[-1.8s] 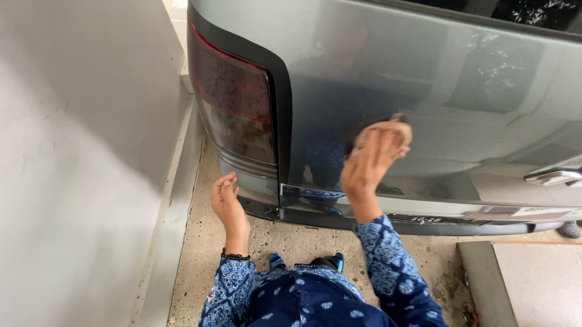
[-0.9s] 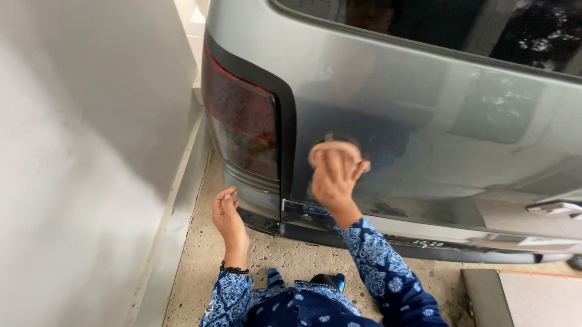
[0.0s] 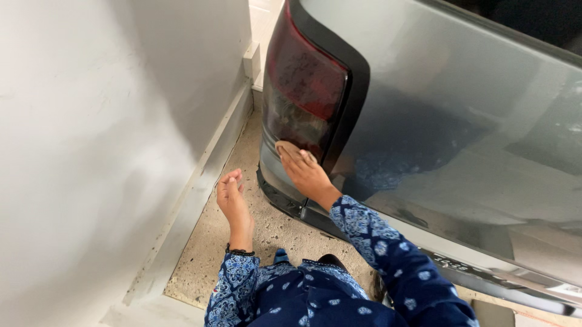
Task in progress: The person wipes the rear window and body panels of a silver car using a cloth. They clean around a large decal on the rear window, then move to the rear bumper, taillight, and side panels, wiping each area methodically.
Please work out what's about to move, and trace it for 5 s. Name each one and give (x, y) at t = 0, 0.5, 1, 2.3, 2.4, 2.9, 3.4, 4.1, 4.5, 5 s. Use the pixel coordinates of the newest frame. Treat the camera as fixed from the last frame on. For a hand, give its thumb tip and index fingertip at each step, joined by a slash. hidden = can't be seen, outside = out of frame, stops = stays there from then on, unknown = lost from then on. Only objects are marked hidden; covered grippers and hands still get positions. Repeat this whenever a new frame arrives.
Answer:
tan wiping cloth: (290, 151) (285, 166) (273, 142) (355, 147) (373, 150) (421, 115) (568, 152) (495, 101) (514, 158) (476, 158)
left hand: (233, 180)/(237, 174) (219, 186)/(223, 181) (213, 185)/(218, 181) (240, 181)/(246, 177) (243, 181)/(248, 177) (265, 183)/(269, 179) (274, 185)/(277, 183) (281, 187)/(283, 183) (286, 188)/(288, 181) (294, 189)/(295, 181)
right hand: (293, 171)/(283, 154) (286, 179)/(277, 163) (274, 161)/(264, 143) (337, 153)/(340, 135) (354, 159)/(357, 142) (382, 125)/(401, 103) (518, 150)/(573, 133) (450, 110)/(486, 83) (482, 157)/(518, 138) (446, 164)/(476, 147)

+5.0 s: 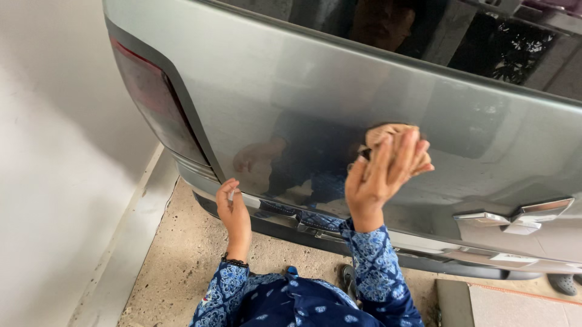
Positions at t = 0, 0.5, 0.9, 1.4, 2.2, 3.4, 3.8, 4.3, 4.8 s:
tan wiping cloth: (393, 145) (387, 139) (452, 177) (425, 173) (370, 179) (354, 191) (376, 203) (347, 208) (366, 210)
left hand: (237, 192)/(238, 183) (236, 201)/(236, 194) (237, 199)/(236, 191) (244, 198)/(241, 187) (249, 195)/(229, 178) (250, 195)/(231, 178) (250, 194)/(229, 176) (249, 195)/(228, 176) (265, 193)/(244, 171)
right hand: (368, 154)/(390, 134) (361, 153)/(381, 131) (421, 177)/(460, 173) (394, 175)/(431, 167) (349, 185)/(374, 174) (329, 195)/(353, 189) (355, 200)/(381, 202) (334, 209)/(357, 205) (352, 206)/(380, 207)

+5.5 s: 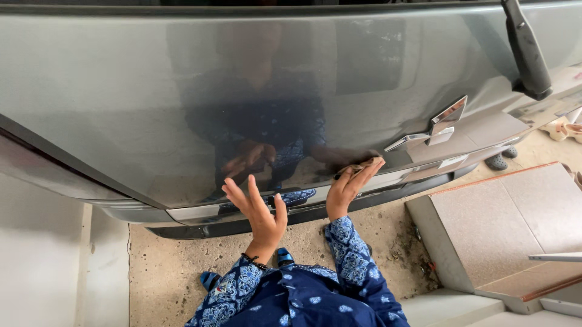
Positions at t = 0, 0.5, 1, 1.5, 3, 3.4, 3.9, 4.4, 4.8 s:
tan wiping cloth: (362, 167) (424, 134) (400, 129) (341, 135) (81, 206) (89, 240) outside (105, 244) outside
left hand: (278, 196)/(250, 176) (274, 195)/(245, 176) (277, 199)/(249, 182) (221, 207)/(182, 200) (74, 309)/outside (67, 325)/outside (71, 325)/outside outside (75, 326)/outside
right hand: (349, 168)/(376, 158) (409, 138)/(440, 128) (383, 134)/(413, 121) (325, 147)/(344, 128) (99, 225)/(53, 216) (105, 254)/(73, 247) (10, 225)/outside (119, 256)/(94, 250) outside

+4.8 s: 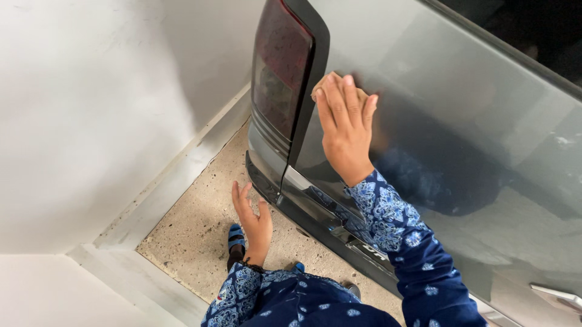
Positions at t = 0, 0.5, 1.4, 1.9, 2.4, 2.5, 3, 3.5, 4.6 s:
tan wiping cloth: (341, 92) (304, 182) (335, 209) (352, 224) (353, 222) (353, 221) (354, 219) hidden (298, 149)
left hand: (262, 200)/(251, 183) (261, 203)/(253, 189) (264, 208)/(260, 196) (290, 212)/(289, 202) (289, 221)/(288, 211) (291, 221)/(290, 210) (299, 203)/(300, 195) (290, 196)/(288, 188) (287, 154)/(291, 146)
right hand: (332, 119)/(320, 93) (302, 196)/(294, 179) (295, 199)/(287, 182) (356, 241)/(344, 224) (324, 212)/(314, 195) (331, 221)/(321, 203) (357, 235)/(348, 217) (314, 202)/(305, 184) (319, 149)/(315, 137)

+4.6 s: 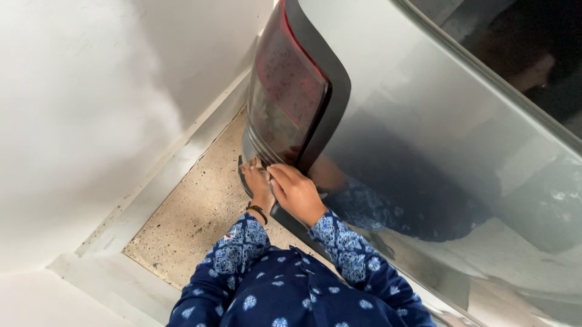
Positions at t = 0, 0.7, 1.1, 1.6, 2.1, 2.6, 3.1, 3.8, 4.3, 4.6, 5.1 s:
tan wiping cloth: (258, 168) (255, 166) (244, 119) (248, 151) (316, 90) (320, 102) (444, 64) (484, 100) (447, 115) (444, 81) (466, 88)
left hand: (252, 165)/(258, 156) (255, 167)/(252, 162) (239, 126)/(249, 124) (255, 153)/(251, 142) (314, 122)/(323, 97) (320, 123)/(329, 106) (419, 81)/(449, 50) (454, 115)/(493, 93) (423, 131)/(450, 113) (427, 96)/(445, 64) (444, 105)/(475, 80)
right hand: (274, 182)/(270, 167) (294, 176)/(287, 161) (289, 175)/(280, 159) (294, 180)/(286, 167) (355, 162)/(354, 148) (401, 178)/(406, 167) (381, 132)/(389, 111) (400, 157)/(425, 136) (404, 179)/(420, 159) (404, 175)/(424, 159) (404, 162)/(447, 158)

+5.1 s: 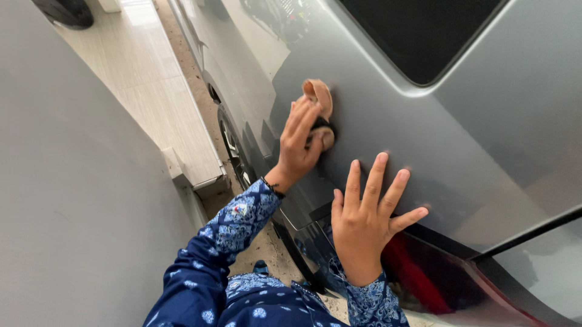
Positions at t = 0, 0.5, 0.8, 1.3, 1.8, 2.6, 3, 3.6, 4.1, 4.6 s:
tan wiping cloth: (317, 111) (295, 131) (251, 85) (304, 142) (318, 102) (296, 105) (273, 80) (288, 76) (289, 64) (349, 87)
left hand: (316, 130)/(318, 105) (301, 146)/(297, 129) (254, 95)/(246, 74) (308, 156)/(304, 138) (315, 113)/(322, 91) (291, 120)/(297, 96) (272, 95)/(274, 74) (284, 92)/(288, 69) (285, 75)/(289, 52) (347, 105)/(355, 81)
right hand: (339, 191)/(358, 166) (329, 195)/(348, 169) (325, 192)/(342, 167) (333, 210)/(331, 199) (340, 199)/(339, 186) (306, 183)/(302, 168) (297, 174)/(294, 159) (304, 170)/(300, 156) (303, 165)/(300, 149) (397, 193)/(407, 174)

